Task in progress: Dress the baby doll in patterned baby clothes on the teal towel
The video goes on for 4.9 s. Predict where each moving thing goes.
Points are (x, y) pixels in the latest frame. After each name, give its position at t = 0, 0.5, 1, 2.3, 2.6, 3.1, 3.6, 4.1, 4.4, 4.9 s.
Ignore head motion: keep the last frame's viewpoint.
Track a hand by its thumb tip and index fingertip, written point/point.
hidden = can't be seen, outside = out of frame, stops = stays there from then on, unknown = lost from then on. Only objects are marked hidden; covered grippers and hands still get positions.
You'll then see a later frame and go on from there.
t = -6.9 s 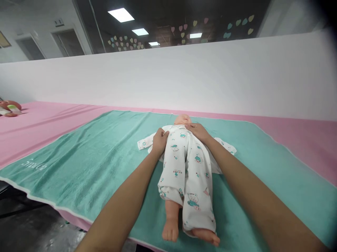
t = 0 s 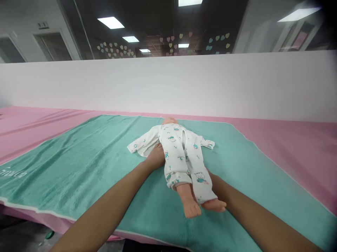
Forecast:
baby doll: hidden (181, 147) (179, 149) (174, 156) stops
white patterned baby shirt: hidden (168, 132) (169, 133) (171, 135) (170, 136) (170, 136) (178, 140) (174, 146) (172, 144) (172, 146)
white patterned baby pants: hidden (188, 158) (186, 167) (184, 173) (176, 177) (181, 183) stops

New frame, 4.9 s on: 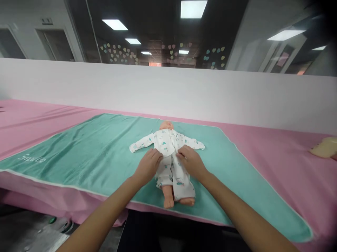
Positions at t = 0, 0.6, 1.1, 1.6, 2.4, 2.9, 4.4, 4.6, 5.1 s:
white patterned baby pants: (174, 174) (170, 166) (171, 170) (172, 167) (173, 169) (172, 174) (170, 172) (171, 172) (173, 185)
left hand: (162, 157)/(163, 159) (157, 187)/(163, 181) (156, 190)/(156, 188) (170, 201)/(172, 192) (162, 194)/(168, 191) (166, 219)/(176, 205) (189, 206)/(196, 197) (192, 209)/(197, 199) (169, 168)/(174, 167)
right hand: (179, 153)/(179, 158) (172, 187)/(172, 188) (170, 199)/(172, 194) (175, 194)/(178, 196) (171, 201)/(169, 196) (183, 231)/(169, 222) (202, 211)/(195, 203) (204, 219)/(198, 215) (196, 182)/(194, 187)

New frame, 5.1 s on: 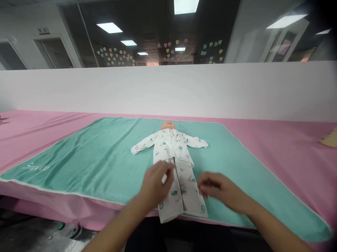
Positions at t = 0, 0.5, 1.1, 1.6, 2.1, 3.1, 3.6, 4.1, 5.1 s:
left hand: (171, 171)/(176, 169) (169, 129)/(168, 132) (171, 128)/(167, 130) stops
right hand: (201, 184)/(199, 189) (171, 127)/(174, 132) (172, 125)/(173, 129) (171, 126)/(172, 131) stops

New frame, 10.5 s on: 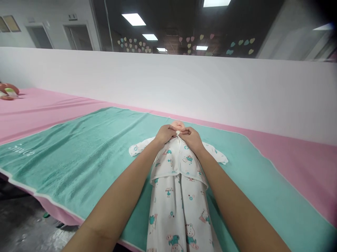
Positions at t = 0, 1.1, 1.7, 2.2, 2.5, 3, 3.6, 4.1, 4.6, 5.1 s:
left hand: (176, 135)/(177, 131) (177, 134)/(175, 131) (174, 133)/(180, 133) (174, 140)/(184, 137) (175, 140)/(182, 137) (181, 144)/(182, 146) (180, 143)/(182, 144) (181, 143)/(182, 145) (181, 142)/(181, 144) (179, 146)/(180, 141)
right hand: (180, 135)/(182, 132) (181, 134)/(177, 132) (186, 134)/(183, 134) (185, 152)/(184, 148) (188, 154)/(186, 147) (184, 148)/(186, 148) (187, 146)/(184, 147) (188, 146)/(185, 146) (183, 148)/(180, 150) (184, 150)/(179, 152)

